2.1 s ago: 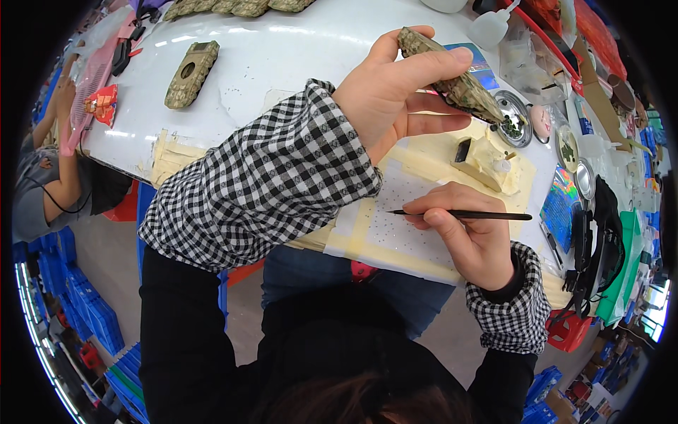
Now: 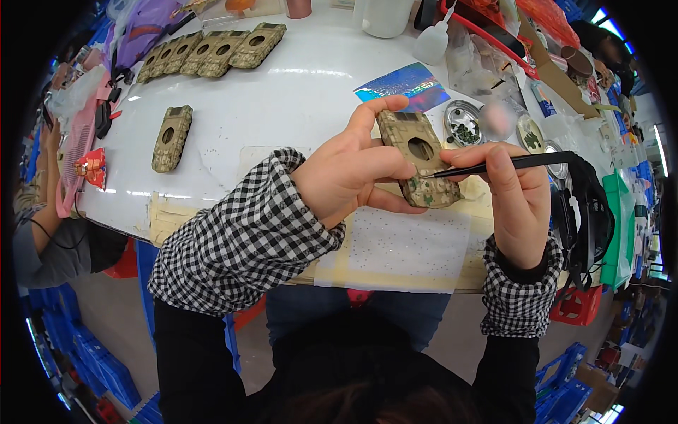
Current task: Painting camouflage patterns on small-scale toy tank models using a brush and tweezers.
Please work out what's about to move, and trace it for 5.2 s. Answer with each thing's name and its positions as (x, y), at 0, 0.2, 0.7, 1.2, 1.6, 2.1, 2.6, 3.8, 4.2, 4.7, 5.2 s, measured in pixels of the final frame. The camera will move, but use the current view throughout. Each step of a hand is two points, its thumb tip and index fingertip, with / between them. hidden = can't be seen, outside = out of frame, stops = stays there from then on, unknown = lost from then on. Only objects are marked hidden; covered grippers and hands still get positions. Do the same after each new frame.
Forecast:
black tweezers: hidden (498, 165) (498, 165) (497, 167) (498, 166) (499, 166) (498, 170) (497, 176) (497, 180) (498, 181) (498, 185)

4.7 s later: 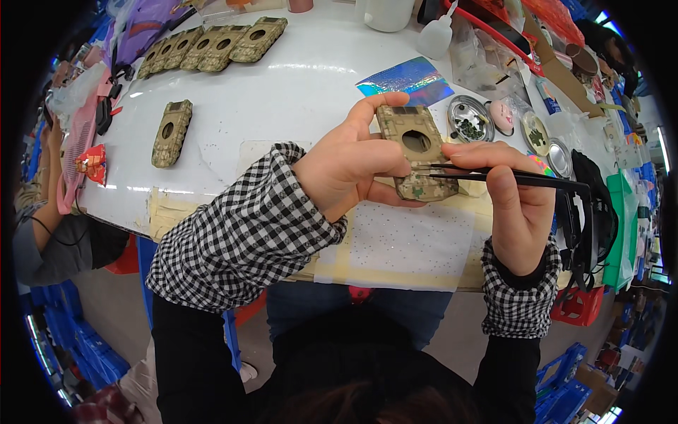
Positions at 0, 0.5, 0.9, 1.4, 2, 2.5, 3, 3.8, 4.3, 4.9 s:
black tweezers: (504, 177) (505, 182) (505, 185) (500, 201) stops
left hand: (412, 160)/(401, 105) (405, 162)/(405, 104) (404, 156)/(405, 103) (402, 155)/(405, 102) (403, 156)/(404, 103) (403, 156)/(405, 102) (403, 150)/(406, 100) (400, 153)/(405, 100) stops

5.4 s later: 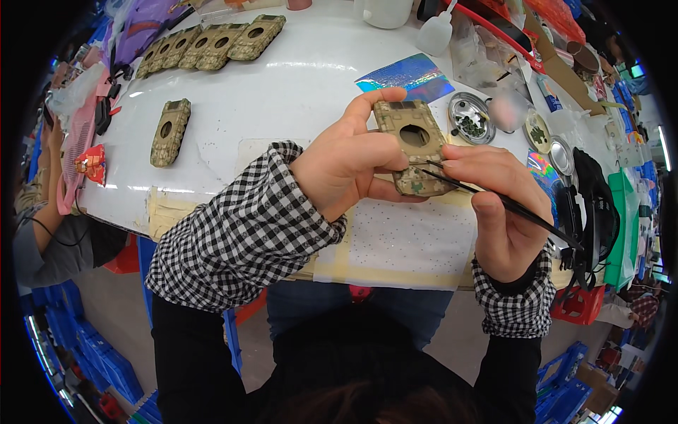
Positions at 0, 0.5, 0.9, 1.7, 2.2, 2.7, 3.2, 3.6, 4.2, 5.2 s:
camouflage toy tank hull: (415, 147) (415, 147) (415, 147) (417, 148) (417, 148) (417, 148) (416, 148) (417, 147) (418, 130) (295, 137)
black tweezers: (501, 200) (501, 201) (481, 236) (505, 207) (495, 217) (494, 218) (505, 214) (513, 211) (532, 183) (547, 279)
right hand: (461, 197)/(457, 166) (456, 200)/(456, 168) (435, 247)/(442, 183) (458, 206)/(458, 168) (443, 224)/(451, 173) (444, 225)/(452, 173) unknown

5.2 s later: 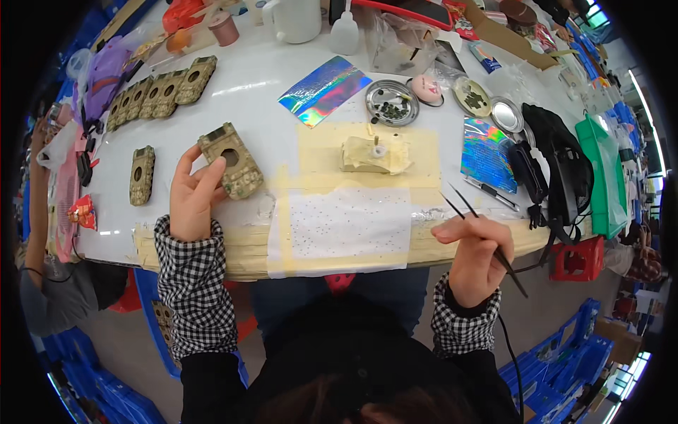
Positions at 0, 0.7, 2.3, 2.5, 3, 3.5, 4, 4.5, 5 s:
black tweezers: (486, 240) (402, 269) (401, 292) stops
silver craft knife: (490, 193) (490, 193) (456, 261) (453, 257) (451, 260) (452, 260) (455, 256) (459, 260) (453, 265)
left hand: (219, 162)/(209, 145) (324, 295)/(349, 274) (396, 283)/(401, 310) (395, 283)/(399, 309) (393, 284)/(396, 309) (393, 283)/(396, 309) (393, 282)/(413, 298) (393, 275)/(397, 309) unknown
right hand: (488, 247)/(465, 223) (400, 282)/(396, 237) (448, 267)/(440, 247) (447, 266)/(438, 244) (445, 269)/(436, 247) (445, 269)/(437, 245) (445, 262)/(442, 239) (449, 265)/(448, 243) (447, 271)/(441, 249)

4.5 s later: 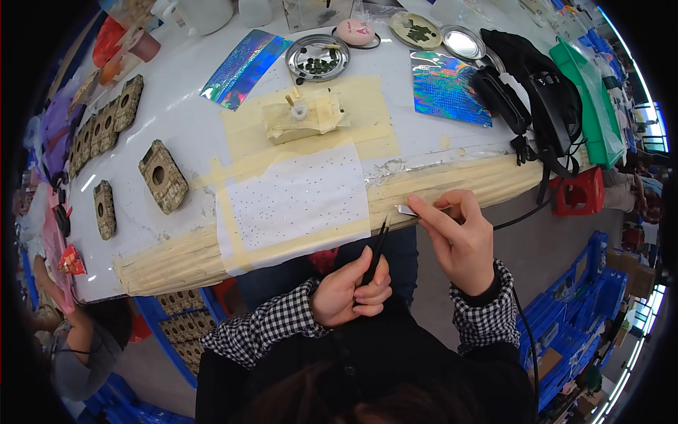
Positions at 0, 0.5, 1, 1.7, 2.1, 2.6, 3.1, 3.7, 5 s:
black tweezers: (373, 265) (372, 265) (371, 265) (368, 267) (369, 265) (367, 268) (366, 266) (367, 266) (329, 289)
silver craft knife: (436, 215) (429, 221) (431, 220) (424, 224) (423, 225) (421, 224) (420, 224) (418, 227) (389, 183)
right hand: (427, 222)/(417, 198) (426, 229)/(411, 206) (424, 228)/(415, 205) (420, 233)/(406, 210) (420, 234)/(406, 211) (417, 233)/(404, 209) (417, 233)/(404, 210) (414, 235)/(402, 212) (330, 331)/(338, 301)

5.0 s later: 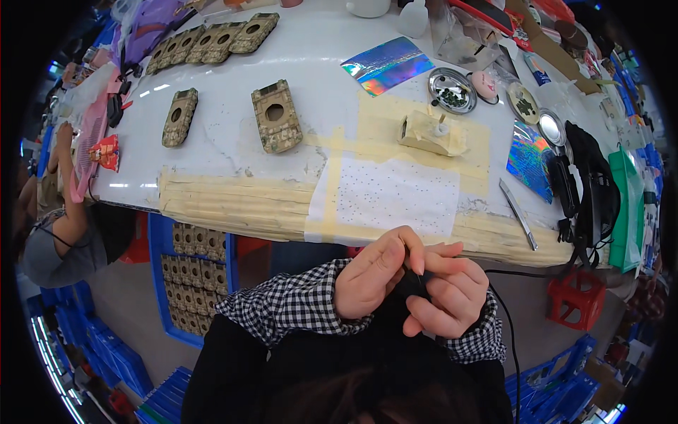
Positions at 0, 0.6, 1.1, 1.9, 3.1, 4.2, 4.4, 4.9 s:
camouflage toy tank hull: (276, 117) (276, 117) (282, 83) (361, 79) (399, 94) (412, 114) stops
black tweezers: (414, 281) (515, 282) (539, 238) (477, 146) (542, 146) (501, 133) (501, 133) (506, 136)
small wooden applicator stick: (442, 120) (442, 120) (442, 120) (442, 120) (516, 112) (461, 103) (460, 104) (466, 105)
left hand: (398, 242)/(419, 270) (263, 95)/(222, 76) (284, 78)/(269, 53) (357, 61)/(371, 64) (369, 68)/(401, 79) (396, 83)/(416, 92) stops
right hand: (396, 320)/(410, 296) (503, 291)/(516, 259) (524, 208)/(534, 197) (449, 129)/(454, 107) (515, 116)/(509, 105) (477, 103)/(461, 102) (478, 102)/(460, 102) (477, 102)/(468, 98)

